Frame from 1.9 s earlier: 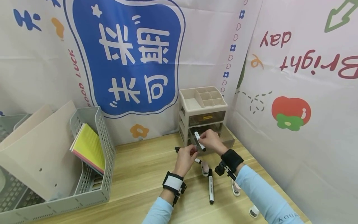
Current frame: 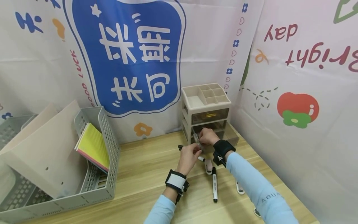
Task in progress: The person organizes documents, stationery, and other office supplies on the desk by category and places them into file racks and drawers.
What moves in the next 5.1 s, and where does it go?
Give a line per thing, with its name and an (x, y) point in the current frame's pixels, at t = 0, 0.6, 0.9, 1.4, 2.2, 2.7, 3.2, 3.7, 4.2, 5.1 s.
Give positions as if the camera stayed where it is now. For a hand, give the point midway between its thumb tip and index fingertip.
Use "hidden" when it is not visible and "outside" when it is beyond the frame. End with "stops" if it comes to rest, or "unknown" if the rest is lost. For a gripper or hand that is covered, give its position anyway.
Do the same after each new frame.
white marker with black cap: (214, 185) (214, 185) (214, 185) (217, 185) (218, 181) (218, 173) (214, 159) (211, 146) (207, 140) (202, 137)
right hand: (197, 140) (206, 152) (210, 178) (213, 190) (213, 184) (213, 175) (209, 160) (207, 147) (203, 141) (199, 139)

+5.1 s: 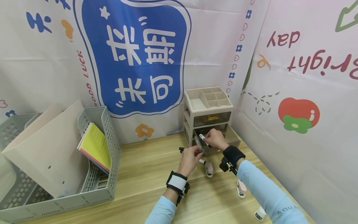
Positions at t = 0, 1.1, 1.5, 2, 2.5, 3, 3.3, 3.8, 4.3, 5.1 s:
white marker with black cap: (201, 161) (201, 161) (201, 161) (201, 161) (199, 157) (198, 159) (196, 163) (193, 171) (198, 179) (203, 166)
left hand: (198, 152) (198, 152) (195, 154) (187, 155) (190, 154) (188, 156) (186, 158) (182, 167) (187, 174) (188, 155)
right hand: (201, 141) (199, 142) (199, 138) (206, 144) (213, 155) (215, 158) (213, 160) (199, 170) (192, 177) (199, 169)

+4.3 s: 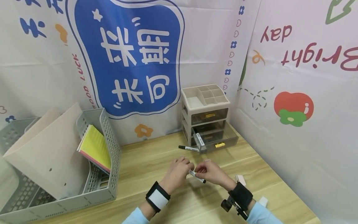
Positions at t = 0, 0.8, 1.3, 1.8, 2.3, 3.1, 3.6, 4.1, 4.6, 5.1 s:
white marker with black cap: (195, 175) (200, 163) (207, 148) (207, 141) (205, 136) (203, 136) (202, 138) stops
left hand: (186, 171) (186, 153) (188, 150) (196, 148) (196, 149) (196, 149) (196, 150) (191, 151) (180, 148) (181, 148)
right hand: (190, 174) (197, 166) (203, 151) (203, 143) (201, 139) (202, 139) (202, 141) (202, 139) (204, 139) (210, 153)

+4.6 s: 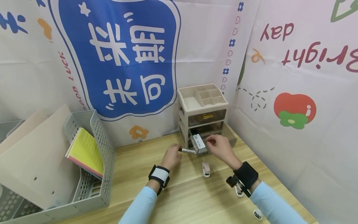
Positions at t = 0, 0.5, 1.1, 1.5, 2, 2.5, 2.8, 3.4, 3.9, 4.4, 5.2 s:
white marker with black cap: (187, 151) (189, 149) (189, 157) (182, 165) (178, 175) (191, 165) (203, 153) (204, 142) stops
left hand: (177, 150) (178, 150) (173, 157) (169, 163) (171, 167) (173, 152) (182, 154) (192, 155) (192, 155) (187, 147) (182, 113)
right hand: (202, 142) (208, 158) (205, 161) (191, 164) (182, 175) (194, 166) (203, 153) (204, 143) (202, 141) stops

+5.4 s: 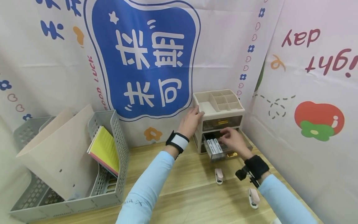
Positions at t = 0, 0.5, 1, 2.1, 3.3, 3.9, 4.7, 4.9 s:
translucent drawer with yellow handle: (228, 147) (228, 147) (226, 143) (220, 134) stops
translucent drawer with yellow handle: hidden hidden hidden (217, 146) (221, 149) (224, 156) stops
left hand: (197, 116) (198, 116) (198, 117) (200, 119) (200, 119) (200, 119) (193, 141) (199, 157)
right hand: (216, 137) (233, 154) (227, 149) (218, 133) (220, 151) (227, 164) (216, 173) (215, 174)

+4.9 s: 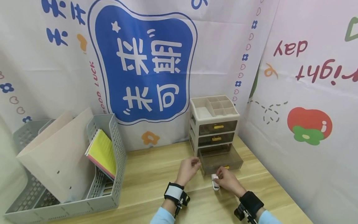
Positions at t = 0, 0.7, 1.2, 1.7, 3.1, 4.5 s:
small pink stapler: (215, 182) (210, 185) (214, 177) (210, 158) (206, 162) (206, 163)
left hand: (195, 160) (201, 170) (201, 170) (201, 170) (201, 168) (200, 167)
right hand: (211, 177) (206, 182) (207, 172) (204, 154) (204, 155) (241, 196)

